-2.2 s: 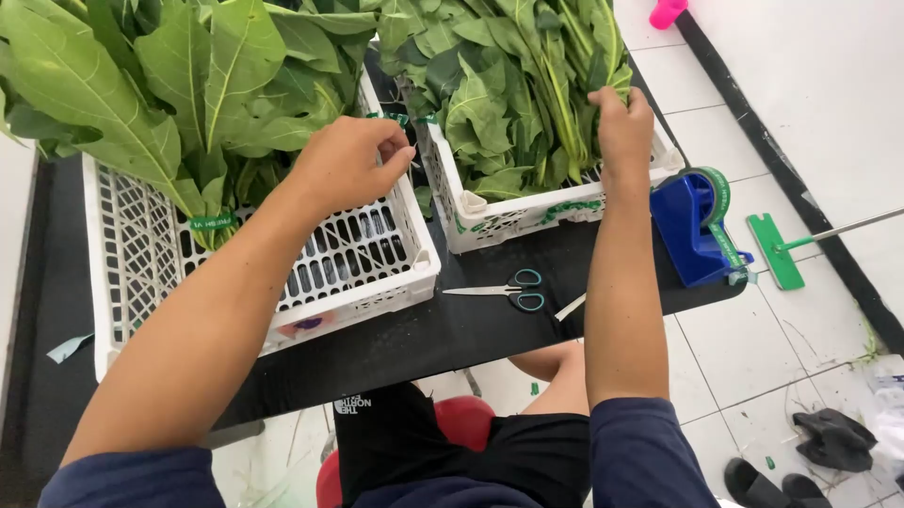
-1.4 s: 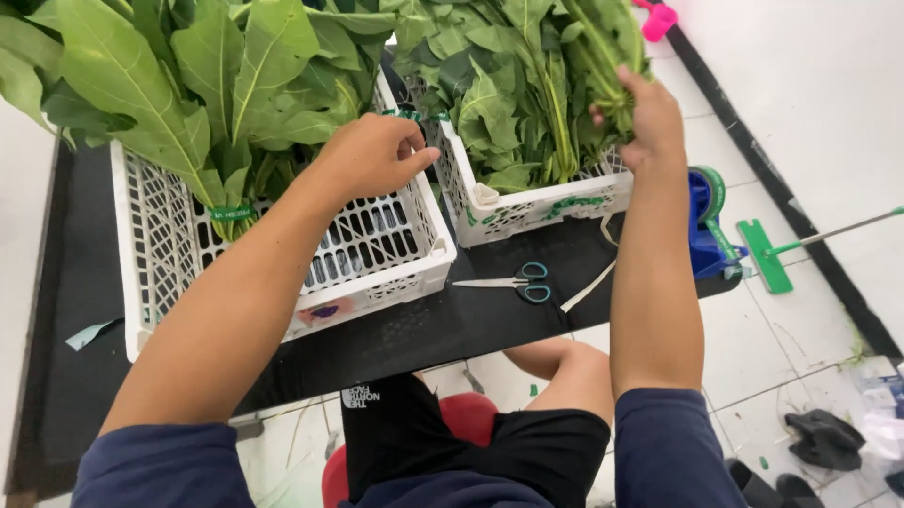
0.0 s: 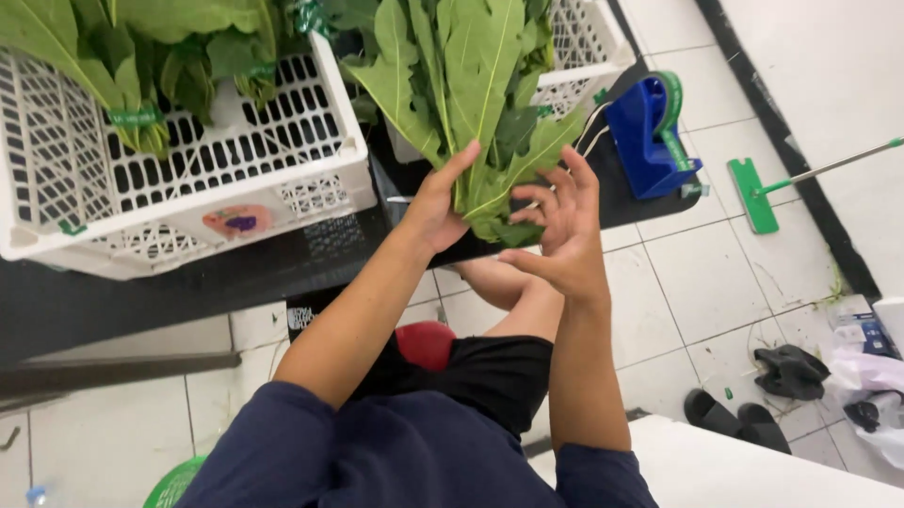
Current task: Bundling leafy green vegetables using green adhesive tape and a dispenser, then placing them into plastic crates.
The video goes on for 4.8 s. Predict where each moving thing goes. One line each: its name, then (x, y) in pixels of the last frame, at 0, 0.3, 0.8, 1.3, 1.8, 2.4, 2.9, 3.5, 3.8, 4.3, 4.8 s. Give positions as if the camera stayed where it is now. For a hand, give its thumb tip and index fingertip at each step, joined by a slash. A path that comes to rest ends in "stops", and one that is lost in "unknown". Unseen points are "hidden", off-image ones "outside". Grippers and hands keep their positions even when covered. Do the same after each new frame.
bunch of green leaves with a curled leaf: (473, 106) (484, 134) (477, 154) (490, 140) (500, 55) (530, 82) (548, 96) (540, 96) (537, 101) stops
strip of green printed tape: hidden hidden hidden hidden hidden (696, 159) (686, 182) (661, 225) (586, 225) (569, 250) (553, 211)
left hand: (477, 146)/(493, 136) (503, 180)/(515, 168) (496, 234)/(526, 225) (502, 237)/(531, 235) (536, 131)/(516, 107) (518, 147)/(523, 142) (554, 158)/(558, 144) (553, 170)/(541, 147) (550, 164)/(525, 177) (534, 182)/(545, 184) (533, 179)/(520, 146)
right hand: (497, 260)/(571, 150) (509, 218)/(564, 162) (503, 228)/(537, 177) (600, 187)/(600, 164) (668, 133)/(672, 149) (715, 170)/(703, 194) (686, 203)/(679, 236) (665, 229)/(670, 263) (591, 232)/(617, 255) (586, 260)/(613, 265) (549, 205)/(589, 235)

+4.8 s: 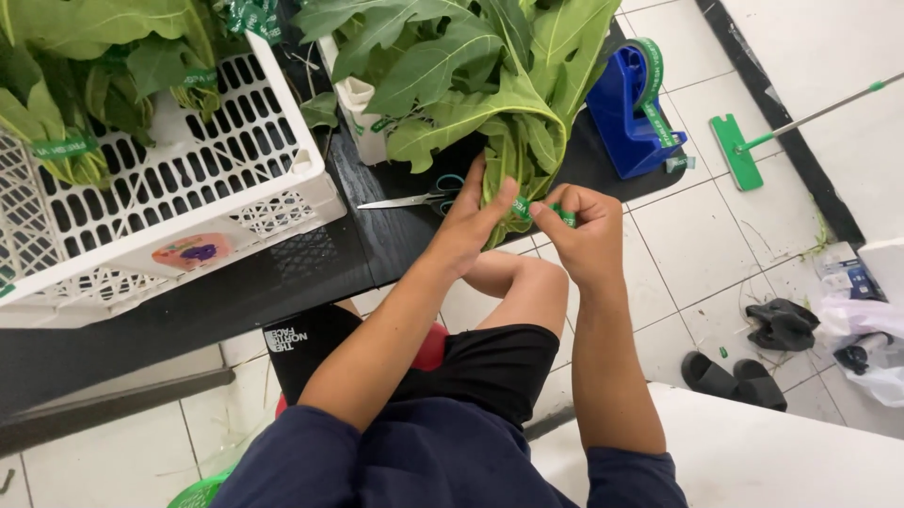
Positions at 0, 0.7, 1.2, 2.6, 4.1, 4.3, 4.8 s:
bunch of green leaves with a curled leaf: (508, 99) (501, 77) (489, 93) (550, 116) (522, 95) (523, 90) (519, 84)
strip of green printed tape: (537, 212) (536, 205) (533, 213) (512, 252) (525, 201) (521, 198) (513, 207)
left hand: (511, 181)/(495, 142) (500, 186)/(480, 143) (494, 178)/(467, 136) (503, 193)/(515, 171) (511, 175)/(495, 141) stops
right hand: (532, 207)/(577, 236) (536, 212)/(559, 230) (562, 222)/(569, 235) (517, 207)/(533, 210) (540, 207)/(534, 205) (534, 202)/(525, 199) (521, 220)/(532, 200)

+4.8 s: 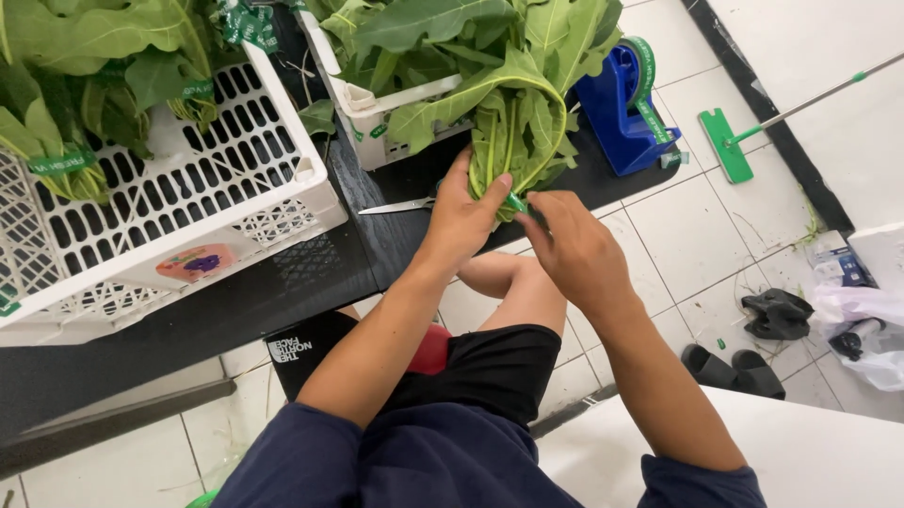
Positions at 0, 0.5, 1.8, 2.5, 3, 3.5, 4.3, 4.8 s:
bunch of green leaves with a curled leaf: (516, 82) (523, 89) (539, 89) (544, 71) (547, 83) (536, 91) (531, 90) (533, 99)
strip of green printed tape: (514, 203) (511, 199) (575, 185) (633, 150) (634, 155) (610, 179) (611, 166) (606, 179)
left hand: (506, 173)/(491, 138) (505, 164)/(501, 145) (553, 182)/(560, 154) (614, 160)/(614, 138) (639, 157)/(631, 133) (616, 173)/(600, 150) (608, 161)/(580, 153) (605, 173)/(576, 156)
right hand: (523, 215)/(533, 196) (534, 236)/(542, 226) (542, 208)/(553, 203) (581, 195)/(613, 189) (584, 200)/(588, 186) (681, 158)/(687, 146) (584, 205)/(600, 186) (610, 188)/(620, 189)

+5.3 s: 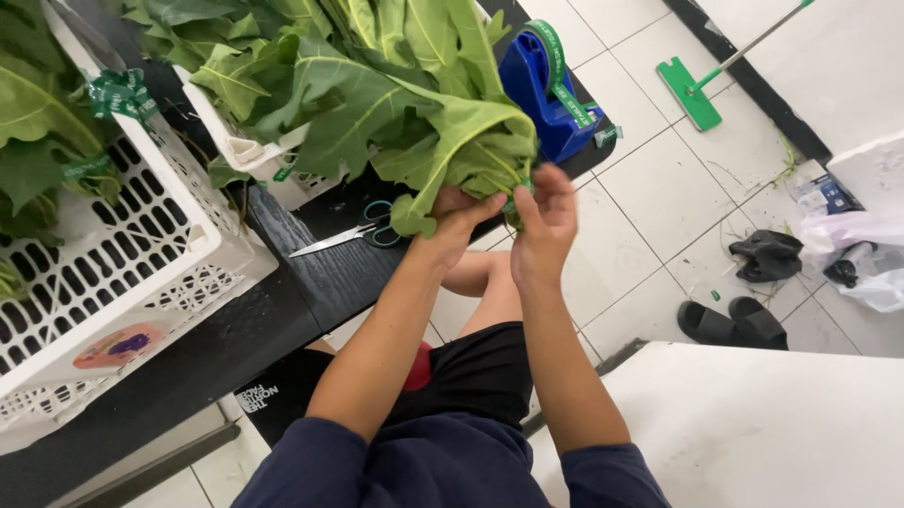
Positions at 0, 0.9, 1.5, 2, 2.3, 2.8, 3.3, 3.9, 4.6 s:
bunch of green leaves with a curled leaf: (438, 113) (164, 2) outside outside outside outside (14, 153) outside outside
strip of green printed tape: (520, 190) (173, 86) (84, 217) stops
left hand: (509, 185)/(503, 168) (122, 441)/(150, 390) (61, 505)/(84, 467) (169, 448)/(184, 427) (98, 442)/(125, 417) outside/(56, 172) outside outside outside
right hand: (518, 186)/(548, 168) (134, 108)/(173, 81) outside/(0, 200) (233, 388)/(255, 384) (267, 414)/(273, 411) outside (74, 442)/(232, 405) (263, 24)/outside outside

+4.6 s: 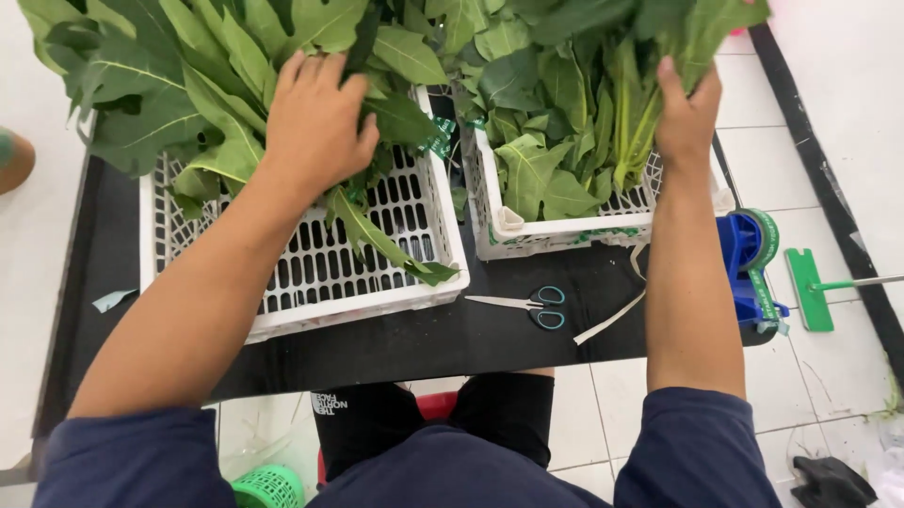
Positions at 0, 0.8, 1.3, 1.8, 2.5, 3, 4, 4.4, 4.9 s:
bunch of green leaves with a curled leaf: (290, 120) (284, 135) (327, 137) stops
bunch of green leaves with straight stems: (678, 42) (697, 132) (677, 217) (750, 230) (746, 206) (757, 224) (760, 195) (772, 198) (793, 216)
strip of green printed tape: hidden hidden hidden (780, 315) (809, 307) (796, 354) (776, 339) (769, 398) (845, 303)
roll of green printed tape: (756, 238) (756, 238) (756, 238) (756, 238) (779, 246) (783, 255) (805, 252) stops
left hand: (374, 115)/(366, 83) (420, 134)/(392, 109) (669, 271)/(627, 246) (778, 225)/(727, 192) (785, 214)/(717, 169) (792, 223)/(742, 188) (802, 223)/(676, 175) (810, 236)/(719, 194) (762, 225)/(702, 242)
right hand: (664, 59)/(688, 48) (706, 123)/(681, 108) (695, 272)/(668, 231) (797, 288)/(805, 324) (826, 311)/(842, 369) (811, 383)/(809, 422) (760, 360)/(771, 402) (763, 384)/(774, 421) (844, 301)/(880, 340)

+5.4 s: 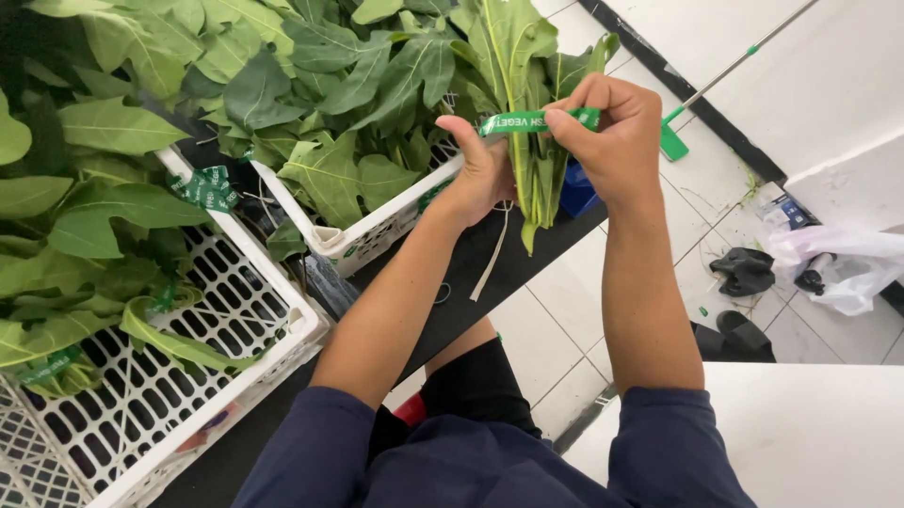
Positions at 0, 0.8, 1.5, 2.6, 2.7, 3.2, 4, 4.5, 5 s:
bunch of green leaves with straight stems: (523, 92) (517, 89) (534, 98) (515, 90) (512, 88) (503, 93) (463, 96) (452, 93) (448, 101)
strip of green printed tape: (534, 123) (563, 129) (559, 152) (569, 135) (566, 134) (550, 144) (575, 123) (565, 116) (557, 124)
left hand: (447, 124)/(559, 124) (537, 122)/(555, 129) (530, 133)/(553, 156) (525, 126)/(530, 107) (516, 123)/(519, 102) (546, 168)/(552, 110) (536, 168)/(537, 127) (523, 137)/(527, 151) (513, 158)/(529, 156)
right hand: (548, 112)/(596, 139) (574, 112)/(598, 152) (579, 156)/(601, 189) (624, 119)/(615, 128) (623, 118)/(614, 124) (587, 132)/(589, 120) (540, 159)/(538, 174) (541, 159)/(526, 172) (547, 152)/(526, 170)

